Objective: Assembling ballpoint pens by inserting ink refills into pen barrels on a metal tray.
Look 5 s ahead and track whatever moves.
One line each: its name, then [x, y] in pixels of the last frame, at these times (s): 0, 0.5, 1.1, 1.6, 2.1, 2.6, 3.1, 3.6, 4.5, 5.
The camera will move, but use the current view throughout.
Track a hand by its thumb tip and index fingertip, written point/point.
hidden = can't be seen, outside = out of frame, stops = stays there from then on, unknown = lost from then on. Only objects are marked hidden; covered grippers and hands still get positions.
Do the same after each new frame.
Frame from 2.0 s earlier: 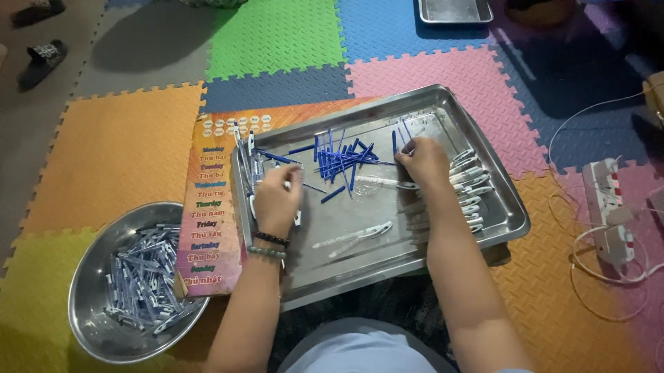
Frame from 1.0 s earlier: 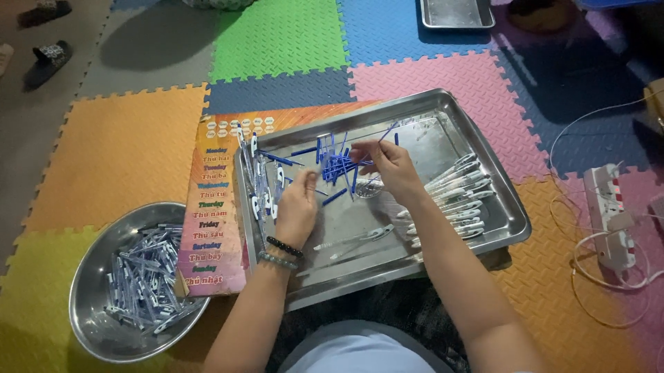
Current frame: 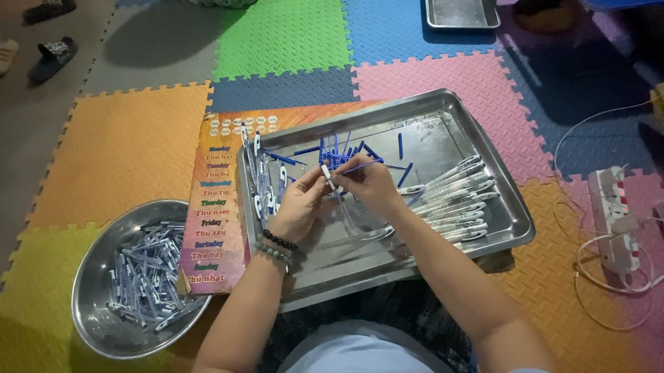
clear pen barrel with white clip: [334, 191] [332, 191] [331, 191] [332, 193] [331, 192] [332, 194] [342, 207] [340, 219] [328, 206] [315, 197]
thin blue ink refill: [360, 166] [363, 168] [359, 176] [356, 184] [358, 175] [371, 167] [381, 157] [434, 139] [389, 223] [389, 223]
left hand: [324, 179]/[327, 163] [335, 189]/[325, 158] [334, 189]/[321, 160] [335, 191]/[321, 162] [335, 189]/[320, 160] [336, 191]/[327, 168] [345, 207]/[346, 183] [345, 212]/[348, 182] [333, 193]/[336, 180] [323, 183]/[327, 185]
right hand: [335, 181]/[341, 174] [336, 180]/[343, 173] [334, 182]/[341, 178] [335, 187]/[339, 182] [332, 184]/[339, 179] [351, 167]/[352, 160] [354, 164]/[353, 168] [404, 137]/[403, 140] [344, 174]/[338, 188] [343, 174]/[340, 188]

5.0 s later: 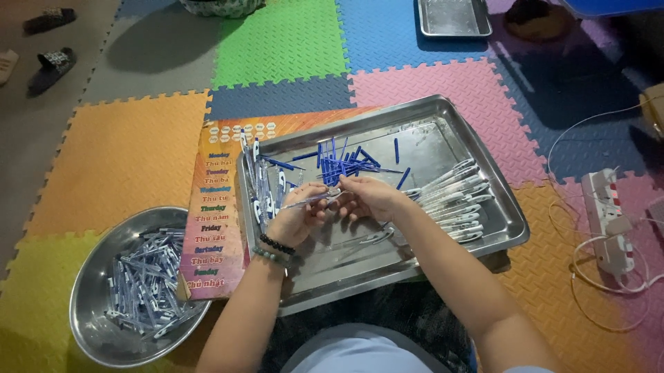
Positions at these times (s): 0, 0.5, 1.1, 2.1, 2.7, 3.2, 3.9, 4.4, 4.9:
clear pen barrel with white clip: [314, 199] [320, 172] [308, 179] [349, 169] [346, 167] [342, 169] [349, 169] [352, 166] [328, 194]
left hand: [322, 185]/[326, 187] [315, 181]/[327, 174] [307, 172]/[306, 167] [327, 186]/[334, 185] [336, 194]/[337, 188] [338, 195]/[337, 188] [337, 196]/[338, 189] [326, 182]/[327, 176] [300, 169]/[310, 168]
right hand: [341, 176]/[338, 190] [336, 182]/[337, 191] [334, 189]/[330, 187] [351, 161]/[345, 159] [344, 169]/[339, 161] [338, 180]/[338, 169] [345, 169]/[341, 160] [352, 167]/[349, 157] [336, 191]/[334, 185]

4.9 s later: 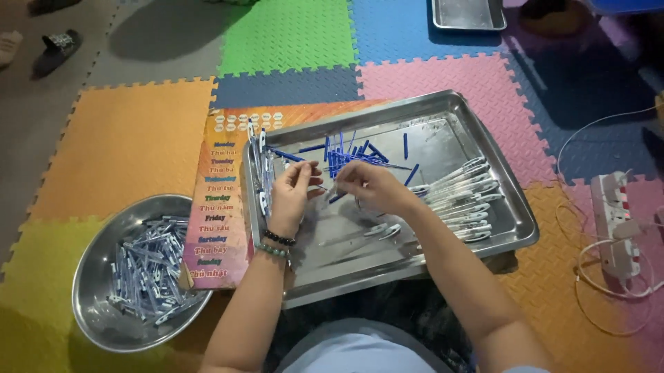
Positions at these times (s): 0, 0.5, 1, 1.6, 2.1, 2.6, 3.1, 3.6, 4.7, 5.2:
clear pen barrel with white clip: [334, 189] [320, 187] [304, 157] [306, 161] [314, 168] [361, 208] [356, 224] stops
clear pen barrel with white clip: hidden hidden hidden hidden hidden hidden hidden hidden [299, 187] [322, 189]
thin blue ink refill: hidden [329, 214] [335, 189] [372, 151] [437, 126] [472, 121] [474, 121] hidden [365, 144] [366, 140]
left hand: [306, 163]/[316, 162] [316, 169]/[316, 161] [310, 165]/[309, 156] [308, 163]/[302, 157] [323, 171]/[320, 163] [357, 241]/[371, 208] [347, 219]/[353, 206] [282, 181]/[286, 170] [299, 191]/[289, 192] [315, 172]/[319, 167]
right hand: [342, 187]/[341, 180] [340, 188]/[340, 183] [341, 199]/[341, 191] [369, 153]/[367, 151] [438, 121]/[441, 122] [477, 119]/[476, 118] [478, 117]/[488, 115] [399, 176]/[403, 174] [375, 122]/[362, 146] [352, 146]/[353, 145]

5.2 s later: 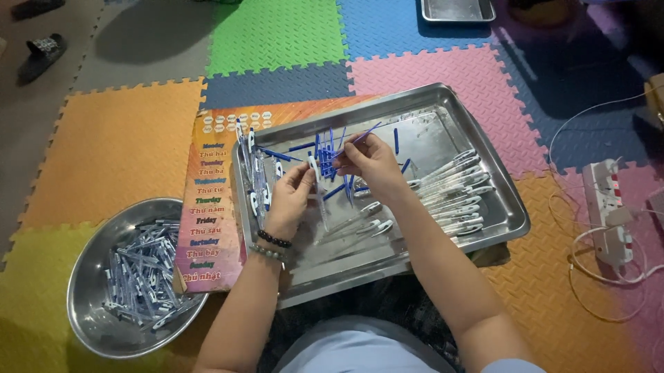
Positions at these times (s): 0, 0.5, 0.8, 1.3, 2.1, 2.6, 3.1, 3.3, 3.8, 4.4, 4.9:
clear pen barrel with white clip: [317, 189] [325, 184] [326, 183] [324, 183] [324, 185] [335, 200] [334, 207] [333, 204] [312, 188] [317, 204] [344, 218]
thin blue ink refill: [360, 138] [352, 150] [349, 152] [345, 158] [337, 177] [374, 147] [391, 138] [371, 150] [356, 164] [378, 150] [463, 125]
left hand: [310, 172]/[314, 166] [330, 185]/[325, 158] [327, 184]/[326, 161] [324, 182]/[322, 159] [329, 181]/[325, 159] [339, 196]/[341, 174] [338, 199]/[338, 171] [333, 192]/[335, 173] [311, 176]/[318, 174] [326, 187]/[327, 172] [350, 220]/[354, 206]
right hand: [346, 144]/[347, 143] [332, 161]/[338, 155] [335, 164]/[338, 157] [330, 171]/[335, 163] [326, 174]/[326, 168] [347, 157]/[351, 165] [364, 148]/[367, 148] [349, 154]/[345, 165] [335, 169]/[334, 171] [364, 145]/[361, 152] [449, 116]/[447, 122]

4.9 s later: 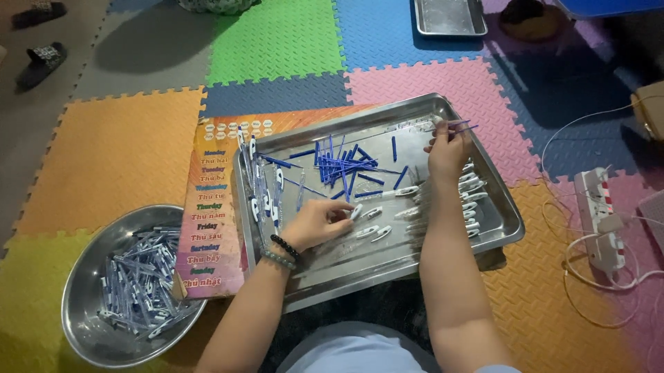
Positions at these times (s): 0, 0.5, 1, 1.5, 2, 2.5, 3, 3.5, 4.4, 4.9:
clear pen barrel with white clip: [301, 191] [300, 187] [311, 171] [311, 180] [327, 185] [321, 197] [322, 194] [321, 193] [324, 195] [334, 206]
thin blue ink refill: [458, 130] [455, 119] [402, 142] [390, 136] [361, 156] [353, 163] [348, 167] [346, 169] [359, 151] hidden
left hand: [349, 222]/[352, 209] [305, 199]/[295, 194] [305, 185]/[313, 174] [313, 183]/[307, 180] [314, 179]/[300, 170] [316, 179]/[316, 162] [327, 194]/[315, 163] [325, 193]/[311, 161] [327, 195]/[318, 167] [339, 208]/[336, 178]
right hand: [444, 120]/[442, 126] [451, 117]/[444, 125] [376, 150]/[381, 152] [374, 141]/[380, 141] [336, 172]/[341, 167] [325, 174]/[329, 170] [325, 179]/[330, 174] [323, 182]/[329, 177] [349, 180]/[353, 152] [339, 166]/[342, 174]

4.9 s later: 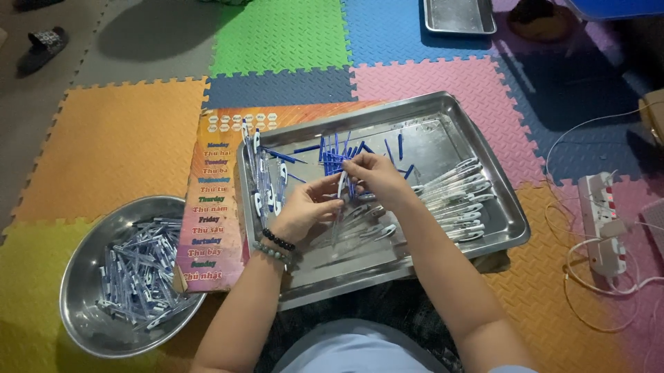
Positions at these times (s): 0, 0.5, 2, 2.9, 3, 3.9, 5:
clear pen barrel with white clip: [339, 202] [339, 208] [330, 207] [232, 177] [221, 178] [315, 212] [315, 212]
left hand: [344, 205]/[341, 174] [342, 206]/[342, 178] [338, 196]/[340, 174] [209, 168]/[216, 149] [205, 168]/[190, 152] [313, 207]/[318, 196] [272, 178]/[271, 177]
right hand: [345, 162]/[348, 170] [366, 147]/[361, 148] [371, 144]/[357, 150] [316, 192]/[314, 186] [328, 177]/[325, 172] [359, 161]/[359, 155] [289, 245]/[282, 238]

